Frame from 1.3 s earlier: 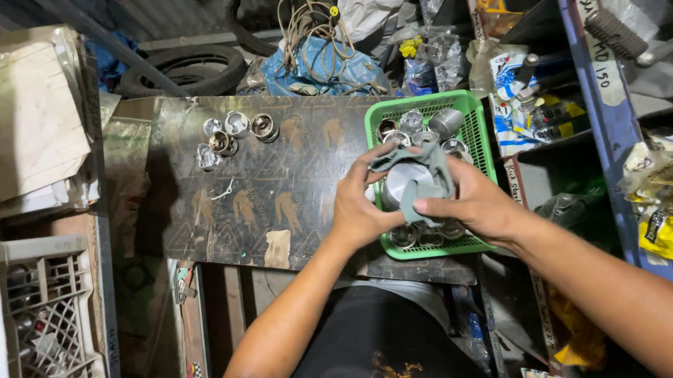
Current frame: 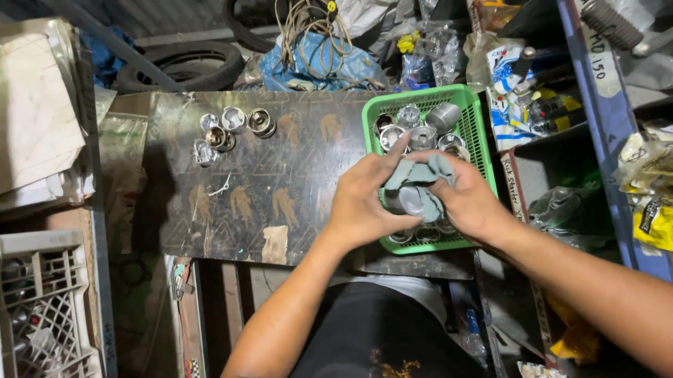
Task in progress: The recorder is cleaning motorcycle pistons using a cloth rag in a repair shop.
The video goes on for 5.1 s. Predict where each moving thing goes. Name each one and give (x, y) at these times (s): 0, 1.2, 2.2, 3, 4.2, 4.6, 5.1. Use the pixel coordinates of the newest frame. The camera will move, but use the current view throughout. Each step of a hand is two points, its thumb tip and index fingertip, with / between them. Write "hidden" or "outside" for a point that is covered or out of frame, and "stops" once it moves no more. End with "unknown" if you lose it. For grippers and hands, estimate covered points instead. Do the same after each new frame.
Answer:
grey-green cloth rag: (421, 184) (411, 189) (477, 146) (399, 175) (256, 123) (263, 143) (277, 176)
large silver piston: (407, 200) (398, 196) (463, 134) (458, 130) stops
brown-stained piston with dark rings: (261, 123) (261, 123) (261, 123) (261, 123) hidden (261, 143) (250, 170)
left hand: (425, 214)/(408, 146) (398, 176)/(391, 167) (464, 136)/(456, 124) (382, 166)/(384, 160) (233, 187)/(239, 186) (228, 185)/(238, 183) (259, 195)/(245, 152)
right hand: (418, 180)/(404, 160) (407, 196)/(416, 211) (479, 142)/(482, 161) (398, 171)/(406, 145) (264, 153)/(257, 129) (266, 153)/(271, 138) (275, 168)/(278, 173)

